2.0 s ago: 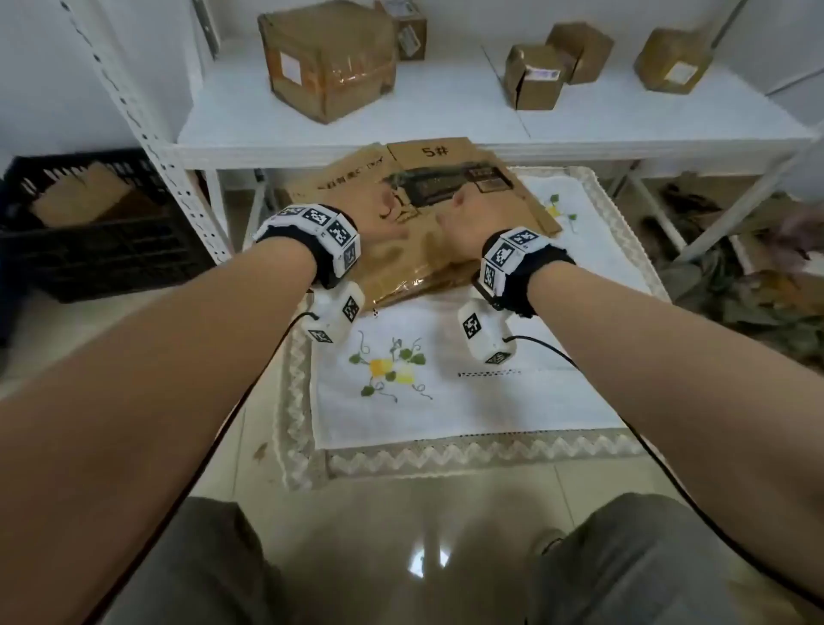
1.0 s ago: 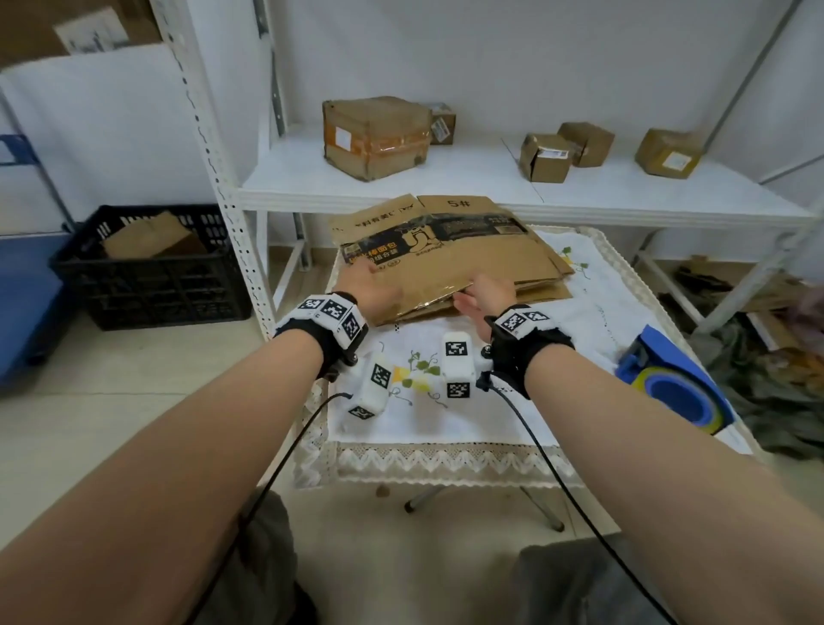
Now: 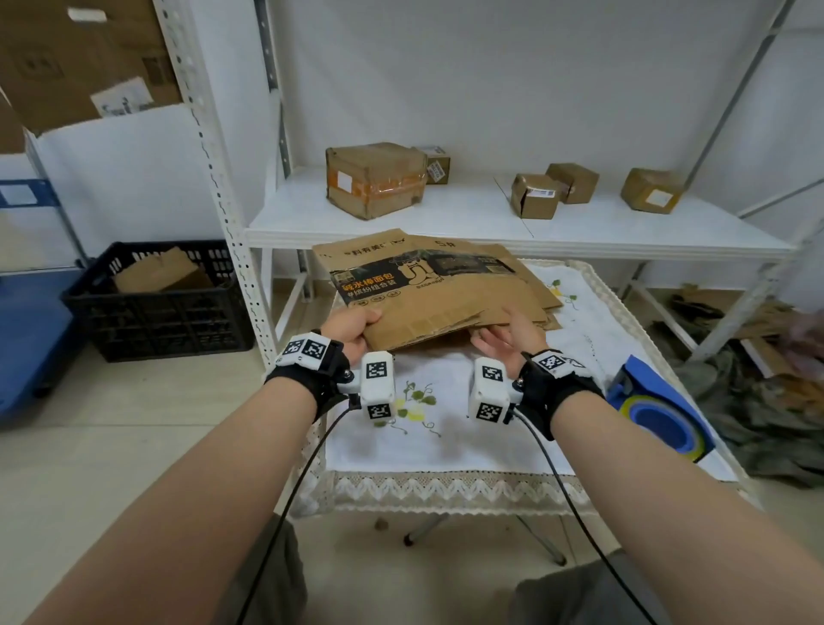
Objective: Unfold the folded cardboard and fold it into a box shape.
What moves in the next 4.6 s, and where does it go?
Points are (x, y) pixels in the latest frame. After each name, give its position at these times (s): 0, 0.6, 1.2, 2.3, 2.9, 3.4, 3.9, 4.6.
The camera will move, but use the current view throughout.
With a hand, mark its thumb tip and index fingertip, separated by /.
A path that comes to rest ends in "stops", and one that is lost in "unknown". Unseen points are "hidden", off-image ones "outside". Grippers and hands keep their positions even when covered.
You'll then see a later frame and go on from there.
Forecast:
brown cardboard box with black printed band: (431, 286) (416, 285) (432, 292) (432, 263) (425, 268) (436, 266) (430, 255) (443, 271)
left hand: (381, 320)/(381, 311) (355, 312)/(362, 306) (360, 307)/(369, 308) (364, 291)/(370, 290) (356, 295)/(361, 293) (348, 302)/(358, 291) (319, 319)/(317, 293) (354, 296)/(323, 263)
right hand: (492, 308)/(499, 319) (504, 314)/(502, 313) (528, 291)/(499, 336) (517, 281)/(485, 326) (510, 287)/(478, 320) (534, 281)/(523, 283) (561, 312)/(571, 306) (576, 231)/(562, 253)

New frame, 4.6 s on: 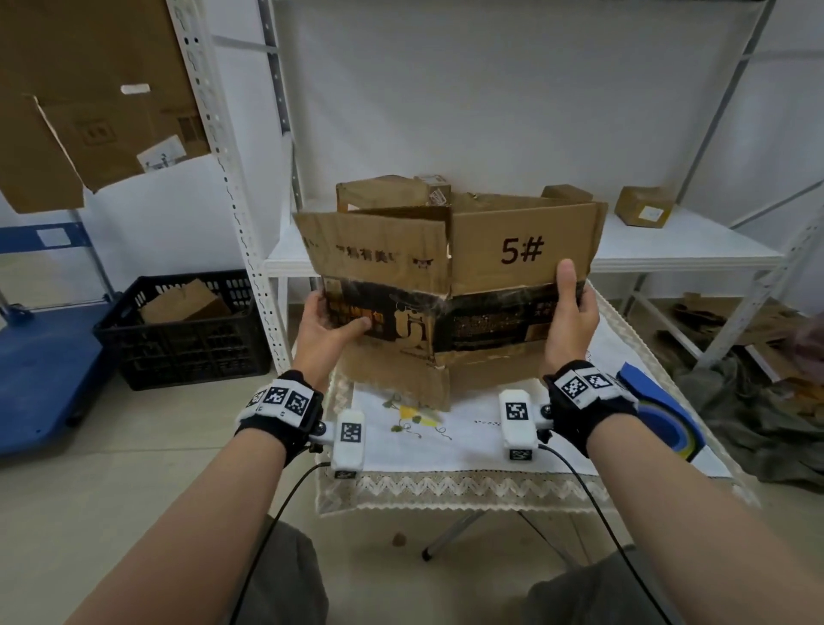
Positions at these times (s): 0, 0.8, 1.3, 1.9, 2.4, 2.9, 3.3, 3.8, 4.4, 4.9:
brown cardboard box with black printed band: (448, 294) (455, 321) (470, 317) (476, 337) (467, 335) (470, 345) (465, 343) (474, 341) (460, 335) (445, 301)
left hand: (371, 319)/(341, 291) (362, 277)/(345, 279) (374, 247)/(398, 259) (421, 248)/(427, 248) (412, 245)/(421, 261) (446, 242)/(431, 283) (473, 302)/(467, 267) (496, 349)/(487, 289) (478, 316)/(469, 276) (450, 274)/(441, 235)
right hand: (562, 255)/(554, 273) (567, 274)/(554, 285) (562, 274)/(568, 277) (570, 269)/(605, 251) (521, 273)/(539, 198) (537, 260)/(534, 217) (498, 274)/(492, 280) (575, 322)/(544, 346) (544, 351)/(542, 366) (522, 320)/(515, 327)

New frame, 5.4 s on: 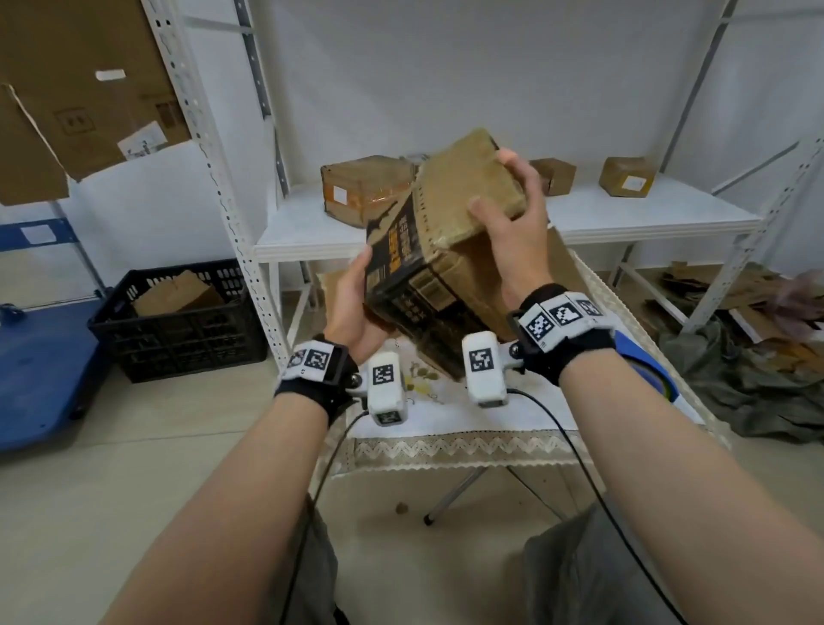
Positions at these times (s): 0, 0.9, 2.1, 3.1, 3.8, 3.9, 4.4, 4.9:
brown cardboard box with black printed band: (457, 258) (432, 330) (432, 332) (421, 344) (423, 348) stops
left hand: (372, 249)/(406, 256) (394, 266)/(374, 250) (374, 278)/(383, 234) (364, 270)/(384, 250) (409, 323)/(395, 277) (411, 339)/(398, 286) (410, 341)/(397, 290) (391, 328)/(380, 286)
right hand: (470, 204)/(496, 160) (391, 261)/(390, 244) (419, 284)/(442, 297) (414, 344)/(417, 301) (450, 303)/(444, 280) (445, 302)/(440, 284) (483, 266)/(473, 243) (445, 337)/(483, 308)

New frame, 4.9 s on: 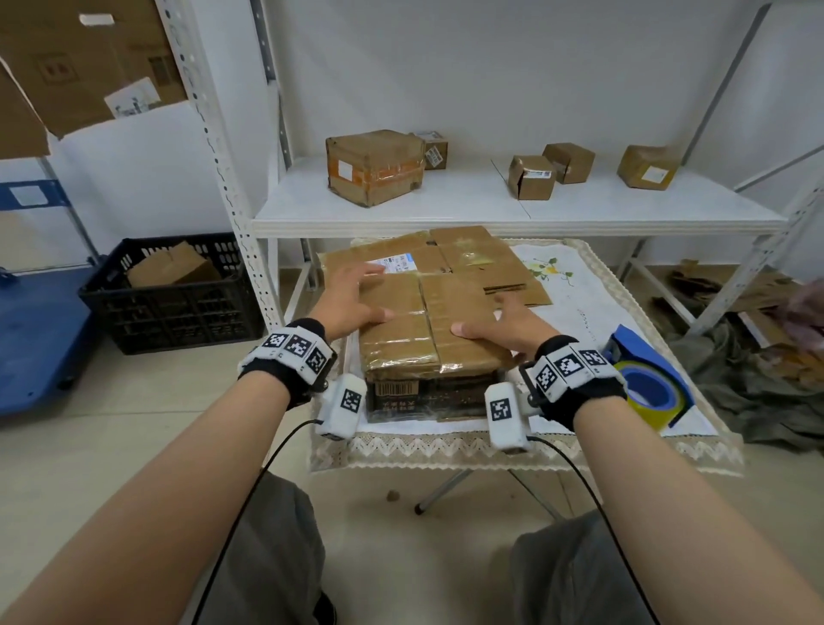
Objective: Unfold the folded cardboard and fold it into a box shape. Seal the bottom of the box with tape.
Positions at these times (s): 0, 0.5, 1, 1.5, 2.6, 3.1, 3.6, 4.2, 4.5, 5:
brown cardboard box with black printed band: (427, 341) (431, 344) (432, 345) (450, 351) (439, 347) stops
blue tape dispenser with yellowish roll: (648, 379) (648, 379) (648, 379) (648, 379) (478, 270) (487, 269) (496, 270) (543, 271) (582, 287) (615, 297)
left hand: (392, 317)/(383, 270) (396, 312)/(374, 276) (399, 315)/(380, 271) (455, 345)/(444, 297) (387, 226)/(411, 261) (425, 264)/(422, 256) (425, 263)/(407, 246) (458, 263)/(449, 244) (415, 254)/(410, 235) (389, 228)/(384, 224)
right hand: (449, 329)/(491, 300) (471, 334)/(479, 356) (469, 335)/(478, 370) (602, 338)/(610, 321) (502, 295)/(485, 246) (508, 294)/(497, 247) (528, 299)/(507, 245) (567, 299)/(552, 245) (604, 319)/(592, 265) (626, 326)/(626, 281)

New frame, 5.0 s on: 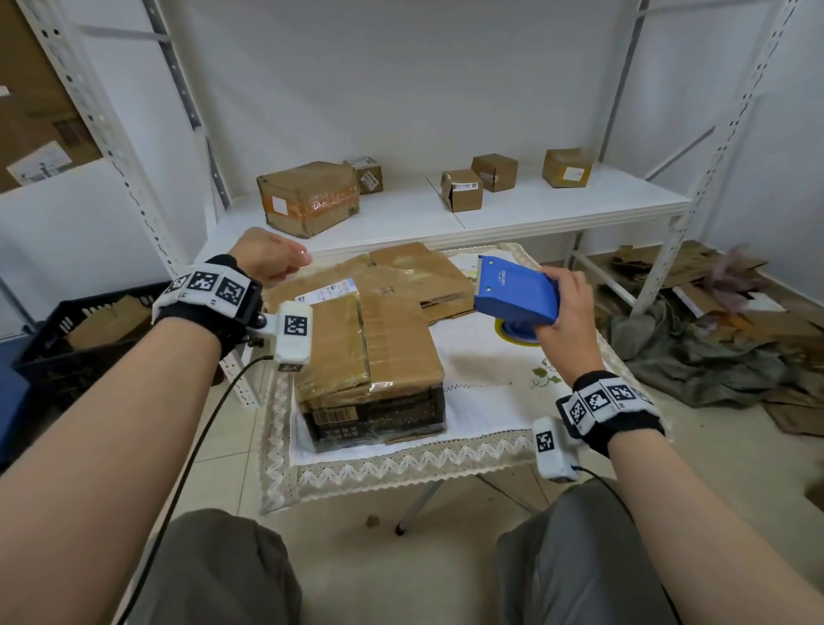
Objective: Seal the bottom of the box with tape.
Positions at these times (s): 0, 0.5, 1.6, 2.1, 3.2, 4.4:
blue tape dispenser with yellowish roll: (516, 298) (509, 315) (521, 342) stops
strip of clear tape: (390, 274) (392, 274) (387, 244) (341, 226) (373, 325) (369, 337)
left hand: (311, 260)/(306, 257) (332, 230)/(323, 224) (404, 177)/(383, 145) (339, 155)/(333, 131) (357, 282)/(368, 280) (358, 300)/(368, 296)
right hand: (543, 321)/(536, 279) (498, 341)/(519, 296) (491, 269)/(496, 266) (396, 306)/(396, 281) (367, 365)/(396, 307) (365, 364)/(392, 311)

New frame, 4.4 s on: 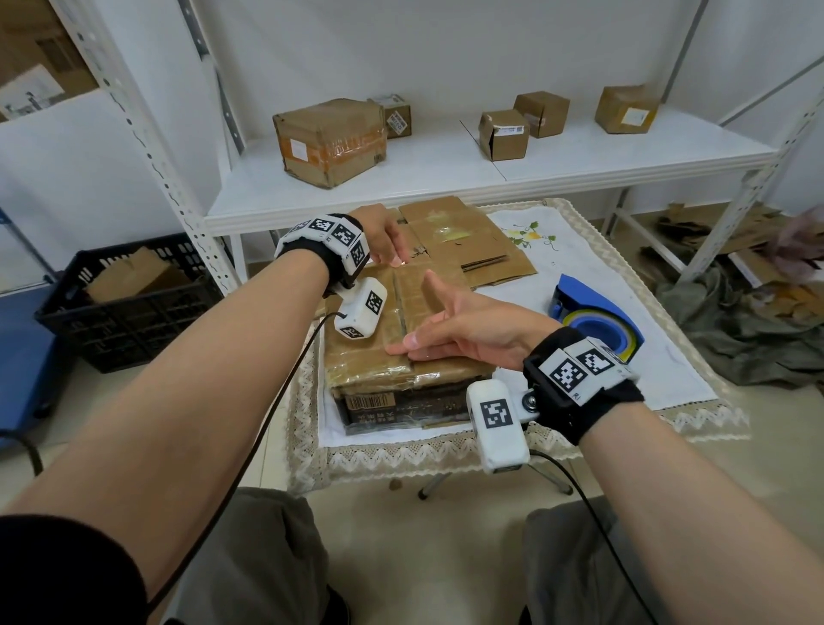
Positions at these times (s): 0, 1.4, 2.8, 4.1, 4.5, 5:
strip of clear tape: (406, 307) (400, 314) (406, 348) (405, 361) (409, 353) (410, 354)
left hand: (391, 263)/(402, 258) (398, 266)/(388, 259) (412, 340)/(380, 306) (419, 348)/(386, 295) (407, 353)/(388, 292) (419, 357)/(396, 304)
right hand: (407, 344)/(433, 278) (406, 349)/(427, 288) (416, 390)/(412, 296) (403, 402)/(398, 299) (415, 390)/(405, 308) (414, 381)/(405, 295)

